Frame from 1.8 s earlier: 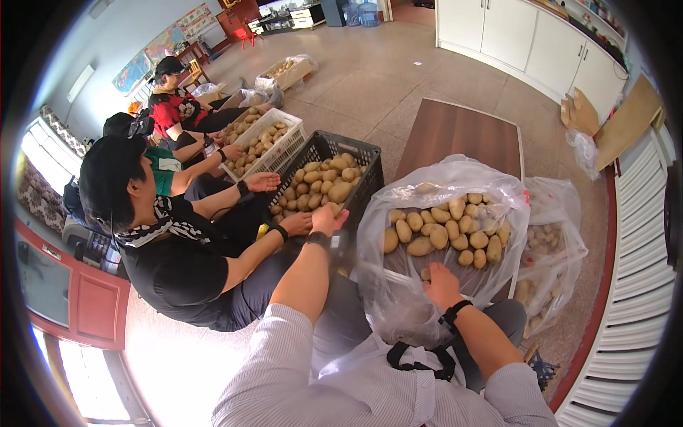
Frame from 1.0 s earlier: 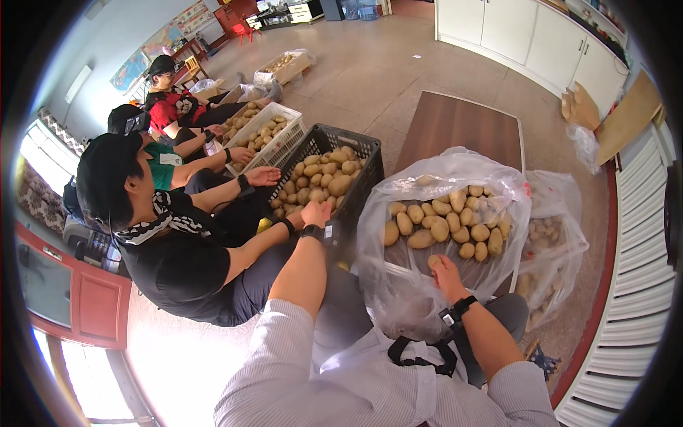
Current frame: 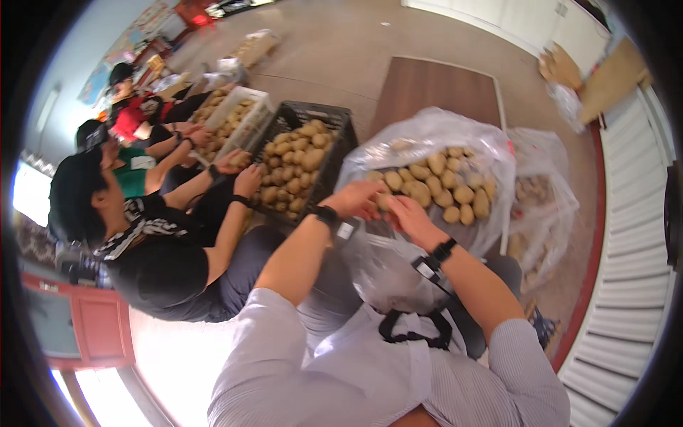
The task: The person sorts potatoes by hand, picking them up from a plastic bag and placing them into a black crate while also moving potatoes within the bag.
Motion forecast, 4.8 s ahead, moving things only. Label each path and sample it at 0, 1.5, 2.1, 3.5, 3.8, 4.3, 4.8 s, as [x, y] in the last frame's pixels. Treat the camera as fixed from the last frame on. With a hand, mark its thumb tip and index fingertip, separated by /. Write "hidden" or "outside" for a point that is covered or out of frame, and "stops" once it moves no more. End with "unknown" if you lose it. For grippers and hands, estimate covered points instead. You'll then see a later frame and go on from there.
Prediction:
oval tan potato: [384, 201] [328, 178] [314, 179] hidden hidden hidden hidden
large oblong potato: [420, 193] [420, 193] [428, 199] [421, 219] [417, 227] [423, 227] [408, 212]
left hand: [380, 184]/[384, 190] [322, 172]/[324, 173] [309, 167]/[314, 171] [293, 169]/[297, 169] [310, 167]/[311, 167] [338, 169]/[338, 168] [389, 187]/[388, 189]
right hand: [389, 197]/[383, 207] [416, 206]/[411, 189] [421, 213]/[420, 203] [419, 233]/[425, 221] [421, 235]/[426, 219] [422, 223]/[422, 217] [415, 211]/[408, 201]

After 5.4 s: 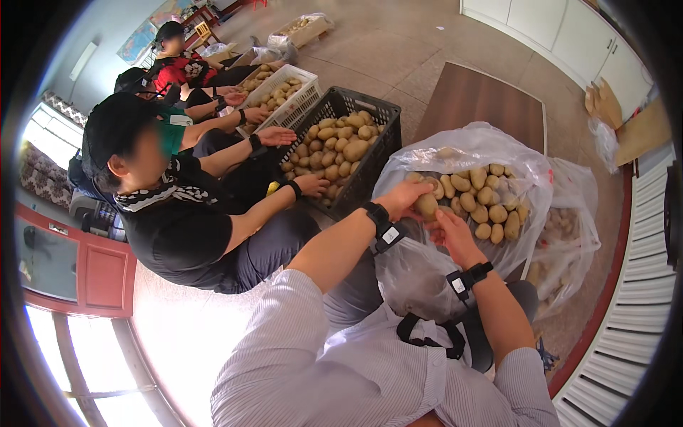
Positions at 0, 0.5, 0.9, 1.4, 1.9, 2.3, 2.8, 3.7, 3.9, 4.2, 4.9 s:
large oblong potato: [427, 205] [381, 172] [356, 175] [330, 174] hidden hidden hidden hidden hidden hidden hidden
small round potato: [483, 231] [483, 231] [483, 231] [483, 231] [478, 228] [463, 240] [454, 239] [433, 225] [431, 223] [423, 199] [354, 167]
left hand: [432, 183]/[433, 186] [381, 152]/[380, 155] [347, 156]/[350, 162] [328, 176]/[324, 167] [326, 156]/[331, 160] [370, 155]/[369, 157] [420, 179]/[418, 183] [444, 210]/[439, 219] [441, 211]/[436, 218] [432, 188]/[433, 193] [360, 169]/[359, 161]
right hand: [440, 210]/[431, 215] [461, 225]/[457, 231] [456, 234]/[453, 239] [449, 236]/[450, 237] [472, 229]/[479, 220] [460, 246]/[463, 233] [446, 244]/[450, 228] [440, 221]/[437, 228] [443, 219]/[440, 224] [476, 222]/[485, 214] [482, 231]/[496, 220]

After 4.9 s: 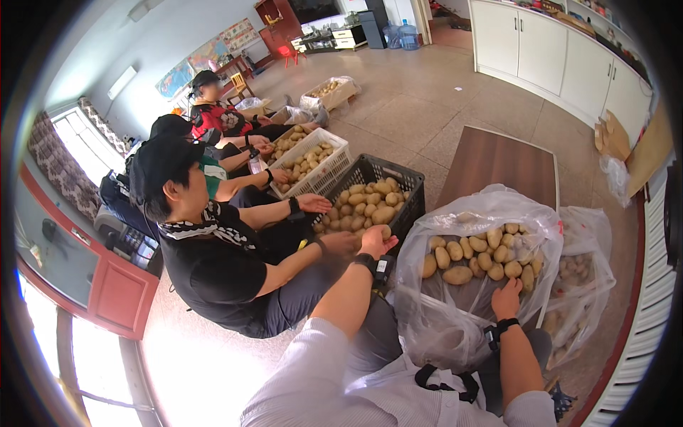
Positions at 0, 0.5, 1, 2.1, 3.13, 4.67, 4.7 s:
small oval potato: [514, 284] [504, 291] [494, 297] [454, 274] [419, 241] [380, 234] [374, 234]
long tan potato: [528, 278] [528, 278] [528, 278] [528, 278] [528, 278] [517, 285] [513, 284]
left hand: [388, 233]/[388, 226] [388, 231]/[382, 229] [385, 231]/[385, 229] [442, 236]/[443, 239] [425, 235]/[427, 232] [388, 236]/[376, 238] [384, 236]/[371, 238]
right hand: [500, 288]/[513, 276] [493, 295]/[502, 287] [491, 299]/[499, 291] [459, 269]/[458, 272] [520, 270]/[529, 259] [505, 291]/[518, 281] [501, 290]/[514, 279]

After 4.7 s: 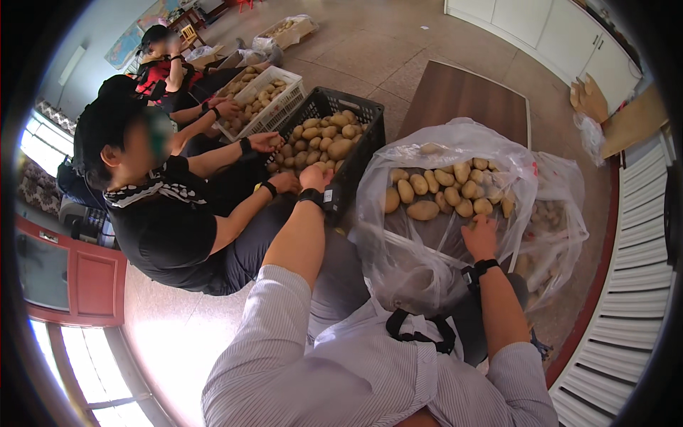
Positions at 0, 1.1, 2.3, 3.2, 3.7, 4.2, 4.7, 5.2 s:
long tan potato: [480, 221] [466, 216] [427, 206] [346, 158] [339, 161] [330, 163] [317, 167] hidden
large brownish potato: [424, 210] [424, 210] [424, 210] [424, 210] [422, 209] [426, 215] [432, 225] [436, 228]
left hand: [335, 170]/[322, 173] [373, 157]/[372, 155] [430, 194]/[426, 207] [332, 140]/[346, 157] [327, 147]/[341, 162] [320, 150]/[334, 164] [310, 158]/[317, 164] [356, 154]/[360, 158]
right hand: [466, 226]/[479, 215] [467, 212]/[465, 209] [428, 203]/[429, 187] [433, 229]/[439, 215] [424, 226]/[423, 206] [426, 224]/[421, 213] [433, 229]/[433, 222] [439, 234]/[437, 221]

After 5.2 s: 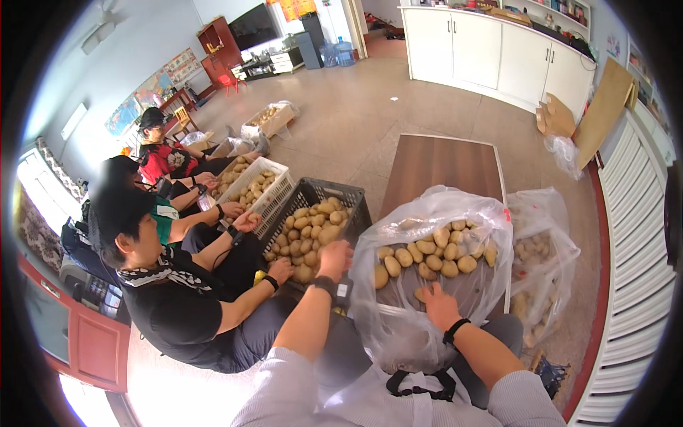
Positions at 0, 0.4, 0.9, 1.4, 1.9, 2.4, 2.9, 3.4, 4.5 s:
large brownish potato: [425, 294] [426, 295] [430, 293] [420, 268] [397, 268] [375, 254] [328, 253] [323, 250] hidden
left hand: [345, 239]/[350, 242] [357, 242]/[360, 245] [368, 244]/[369, 246] [390, 248]/[390, 252] [399, 250]/[404, 254] [369, 236]/[374, 239] [323, 239]/[329, 241] [318, 242]/[324, 243] [335, 237]/[339, 239]
right hand: [431, 298]/[428, 287] [430, 304]/[430, 288] [430, 301]/[437, 292] [414, 277]/[416, 270] [400, 262]/[397, 277] [414, 282]/[417, 294] [422, 301]/[423, 306] [429, 302]/[430, 306] [443, 268]/[450, 243]

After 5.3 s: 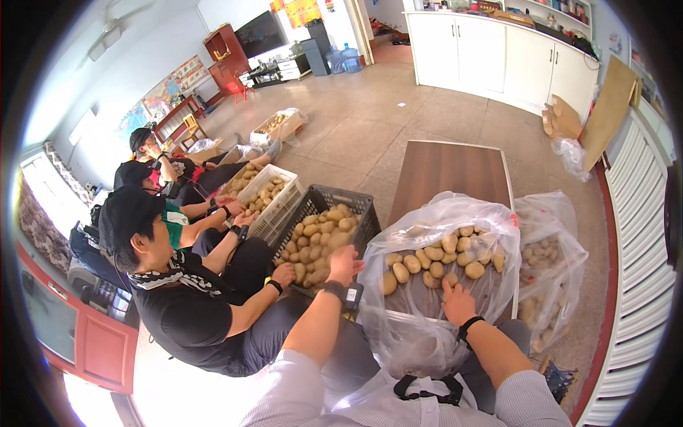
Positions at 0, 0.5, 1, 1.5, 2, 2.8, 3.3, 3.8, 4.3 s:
oval yellow potato: [448, 294] [441, 301] [432, 291] [408, 287] [395, 273] [342, 256] hidden hidden hidden
rounded tan potato: [450, 280] [450, 280] [450, 280] [450, 280] [443, 283] [449, 289] [450, 299] [440, 291] [410, 275]
left hand: [351, 244]/[352, 244] [363, 245]/[363, 245] [398, 257]/[398, 259] [419, 267]/[419, 274] [400, 255]/[401, 261] [338, 244]/[343, 245] [331, 257]/[329, 256] [351, 242]/[354, 242] [405, 259]/[406, 264]
right hand: [445, 302]/[447, 279] [437, 307]/[446, 293] [425, 294]/[431, 290] [412, 280]/[413, 288] [432, 282]/[438, 273] [449, 299]/[449, 284] [448, 306]/[452, 292] [435, 296]/[442, 283] [409, 281]/[411, 276]

